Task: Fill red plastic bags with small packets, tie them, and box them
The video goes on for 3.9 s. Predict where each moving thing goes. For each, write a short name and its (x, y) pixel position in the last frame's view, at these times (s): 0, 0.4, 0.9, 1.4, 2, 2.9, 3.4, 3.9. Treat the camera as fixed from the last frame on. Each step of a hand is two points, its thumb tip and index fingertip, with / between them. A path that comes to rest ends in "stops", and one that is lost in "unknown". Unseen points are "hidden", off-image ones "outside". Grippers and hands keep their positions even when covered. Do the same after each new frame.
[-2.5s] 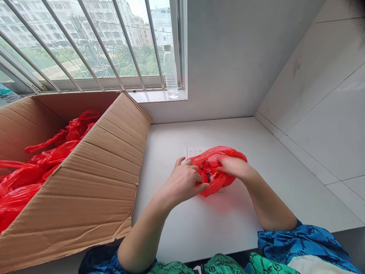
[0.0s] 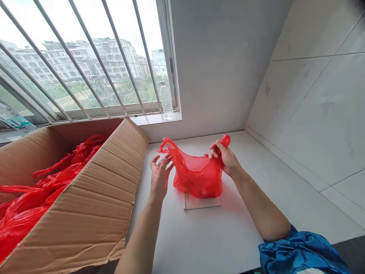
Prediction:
red plastic bag with packets: (198, 175) (202, 179) (202, 182) (201, 180) (202, 182) (200, 183) (198, 185) (202, 186)
left hand: (167, 159)/(163, 154) (197, 164)/(195, 162) (194, 165)/(191, 172) (196, 167)/(197, 171) (194, 164)/(197, 173) (193, 164)/(195, 159) (173, 168)/(168, 163) (197, 181)/(196, 169)
right hand: (218, 141)/(212, 148) (207, 157)/(203, 145) unknown

